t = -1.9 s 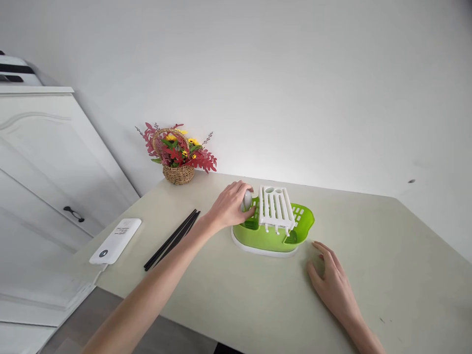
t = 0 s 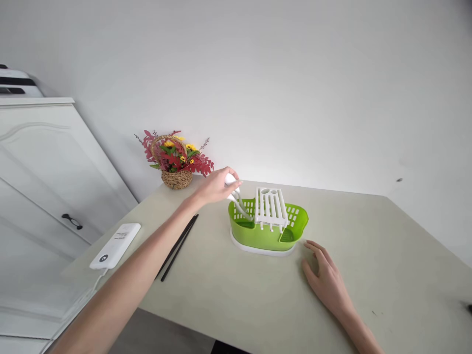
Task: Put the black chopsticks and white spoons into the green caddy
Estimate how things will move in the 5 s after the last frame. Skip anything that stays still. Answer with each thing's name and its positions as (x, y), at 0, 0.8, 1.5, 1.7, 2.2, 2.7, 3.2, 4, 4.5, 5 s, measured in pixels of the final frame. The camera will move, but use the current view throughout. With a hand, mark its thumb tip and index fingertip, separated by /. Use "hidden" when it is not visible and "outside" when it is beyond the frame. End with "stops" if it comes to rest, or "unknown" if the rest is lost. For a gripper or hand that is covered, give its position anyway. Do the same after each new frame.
green utensil caddy: (268, 225) (268, 225) (268, 225) (268, 225) (268, 225) (268, 225) (268, 225) (237, 200) (216, 194) (209, 198)
bunch of white spoons: (237, 197) (222, 191) (190, 240) (192, 244) (198, 248) (201, 249) (206, 246) stops
left hand: (241, 183)/(236, 182) (222, 175)/(218, 177) (198, 221)/(195, 222) (204, 227)/(202, 227) (210, 233)/(211, 231) (219, 226)/(214, 222) (223, 203)/(219, 198) (243, 195)/(247, 178) (214, 188)/(216, 174) (249, 290)/(252, 290)

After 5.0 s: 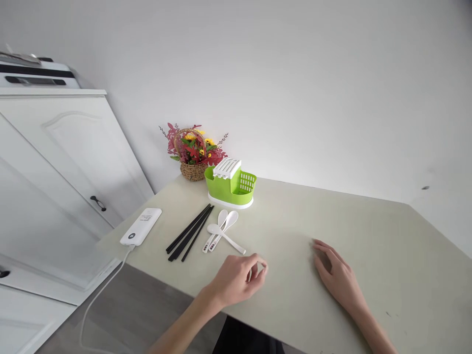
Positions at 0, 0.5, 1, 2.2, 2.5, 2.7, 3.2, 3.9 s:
left hand: (266, 273)/(268, 274) (250, 283)/(242, 296) (243, 274)/(237, 288) (241, 272)/(236, 285) (241, 272)/(236, 285) (241, 272)/(237, 285) (241, 273)/(237, 285) (187, 253)/(181, 245)
right hand: (317, 258)/(313, 248) (310, 287)/(312, 261) (311, 288)/(313, 264) (314, 290)/(314, 267) stops

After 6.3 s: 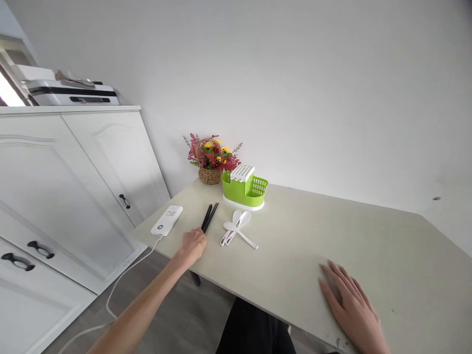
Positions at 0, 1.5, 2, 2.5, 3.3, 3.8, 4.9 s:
bunch of black chopsticks: (207, 221) (304, 242) (298, 245) (301, 241) (294, 244) (291, 245) (285, 241)
right hand: (323, 286)/(323, 266) (284, 237)/(298, 259) (280, 242)/(294, 263) (289, 234)/(298, 256) (287, 231)/(284, 247) (285, 230)/(283, 249) (284, 234)/(283, 224)

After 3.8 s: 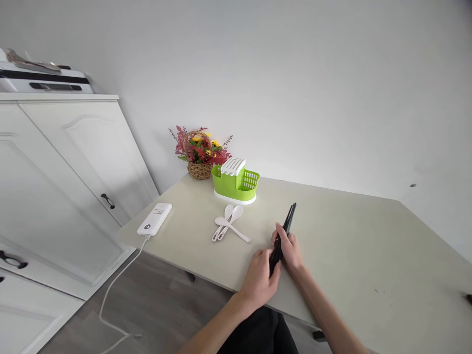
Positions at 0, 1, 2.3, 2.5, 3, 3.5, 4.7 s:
left hand: (279, 264)/(280, 258) (277, 263)/(276, 242) (278, 265)/(275, 241) (278, 265)/(275, 241) (277, 265)/(274, 242) (273, 264)/(271, 241) (241, 231)/(238, 236)
right hand: (276, 223)/(275, 242) (275, 227)/(274, 217) (272, 231)/(279, 217) (273, 230)/(279, 218) (274, 228)/(279, 218) (284, 234)/(289, 225) (312, 260)/(309, 248)

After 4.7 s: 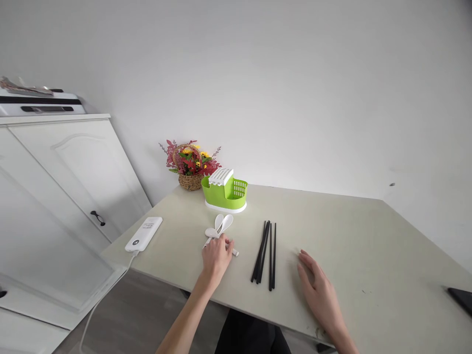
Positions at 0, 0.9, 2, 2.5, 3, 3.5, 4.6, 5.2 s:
bunch of white spoons: (221, 232) (212, 230) (218, 228) (221, 229) (220, 229) (223, 227) (281, 233) (310, 249)
left hand: (231, 242)/(228, 247) (207, 235)/(206, 236) (211, 233)/(210, 233) (212, 235)/(210, 236) (220, 238)/(210, 229) (220, 235)/(215, 235) (275, 243)/(273, 246) (300, 267)/(307, 264)
right hand: (300, 266)/(298, 255) (298, 269)/(295, 258) (299, 270)/(293, 263) (300, 270)/(295, 265) (300, 270)/(294, 265) (300, 269)/(294, 265) (307, 264)/(307, 254) (308, 253)/(320, 240)

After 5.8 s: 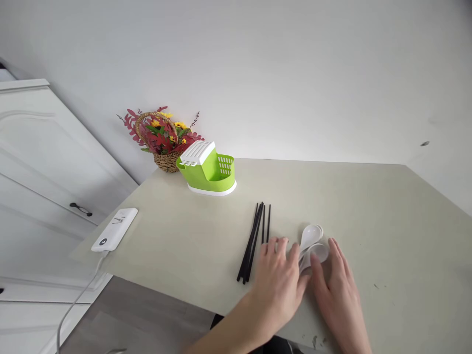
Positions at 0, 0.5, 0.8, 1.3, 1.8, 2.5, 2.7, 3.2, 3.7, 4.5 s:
green utensil caddy: (207, 170) (209, 171) (228, 169) (289, 177) (296, 184) stops
bunch of white spoons: (310, 251) (297, 256) stops
left hand: (304, 268)/(300, 247) (198, 158)/(191, 147) (230, 159)/(224, 149) (307, 175)/(302, 154) (269, 215)/(265, 210) (241, 250)/(236, 251) (242, 252)/(238, 252) (238, 253)/(236, 251) (240, 255)/(237, 248) (224, 253)/(222, 250)
right hand: (314, 259)/(328, 238) (323, 274)/(338, 251) unknown

